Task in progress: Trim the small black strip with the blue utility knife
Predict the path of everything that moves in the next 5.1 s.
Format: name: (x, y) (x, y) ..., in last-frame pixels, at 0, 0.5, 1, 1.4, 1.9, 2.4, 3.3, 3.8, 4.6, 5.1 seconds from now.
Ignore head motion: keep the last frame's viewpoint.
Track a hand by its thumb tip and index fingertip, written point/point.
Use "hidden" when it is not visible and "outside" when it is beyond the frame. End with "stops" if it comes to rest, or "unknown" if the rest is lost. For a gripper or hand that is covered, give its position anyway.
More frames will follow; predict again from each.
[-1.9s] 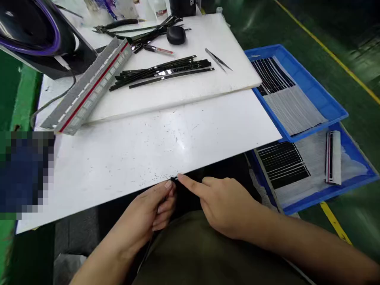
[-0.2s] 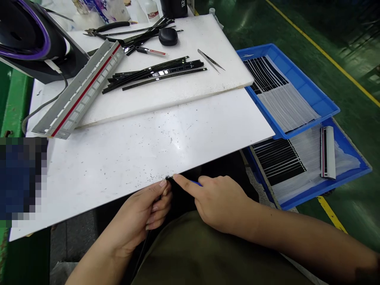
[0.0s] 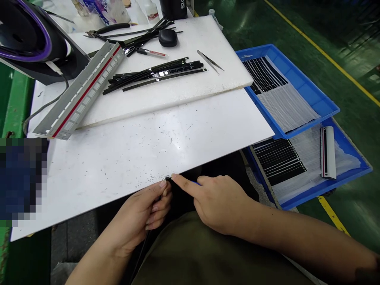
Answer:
blue utility knife: (196, 184) (195, 185) (197, 184) (195, 185) (192, 161) (195, 137) (186, 135) (186, 135) (189, 135) (190, 187)
small black strip: (167, 180) (167, 181) (167, 181) (167, 181) (150, 194) (153, 184) (152, 184) (150, 185) (141, 182) (140, 194)
left hand: (167, 182)/(163, 198) (168, 182)/(163, 198) (167, 182)/(164, 197) (168, 181)/(164, 197) (151, 188)/(147, 210) (157, 185)/(171, 187) (153, 178)/(168, 182) (154, 180)/(160, 195) (141, 175)/(150, 198) (143, 189)/(150, 208)
right hand: (198, 195)/(174, 175) (197, 197)/(174, 177) (198, 194)/(175, 175) (197, 197)/(174, 176) (207, 176)/(187, 154) (200, 146)/(180, 133) (172, 167)/(157, 161) (165, 179)/(147, 172) (190, 147)/(184, 123) (196, 187)/(182, 173)

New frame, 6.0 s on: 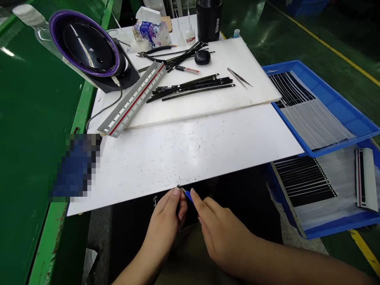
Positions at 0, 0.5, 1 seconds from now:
blue utility knife: (191, 196) (187, 194) (206, 188)
right hand: (205, 223)/(190, 192) (207, 225)/(189, 194) (212, 204)/(200, 179)

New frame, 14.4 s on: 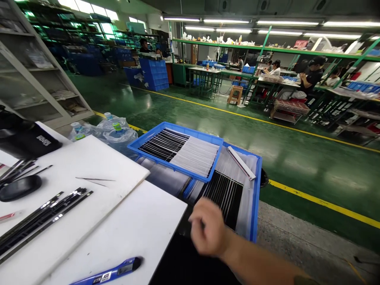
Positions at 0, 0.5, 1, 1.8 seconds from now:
right hand: (193, 221)/(192, 224) outside outside outside

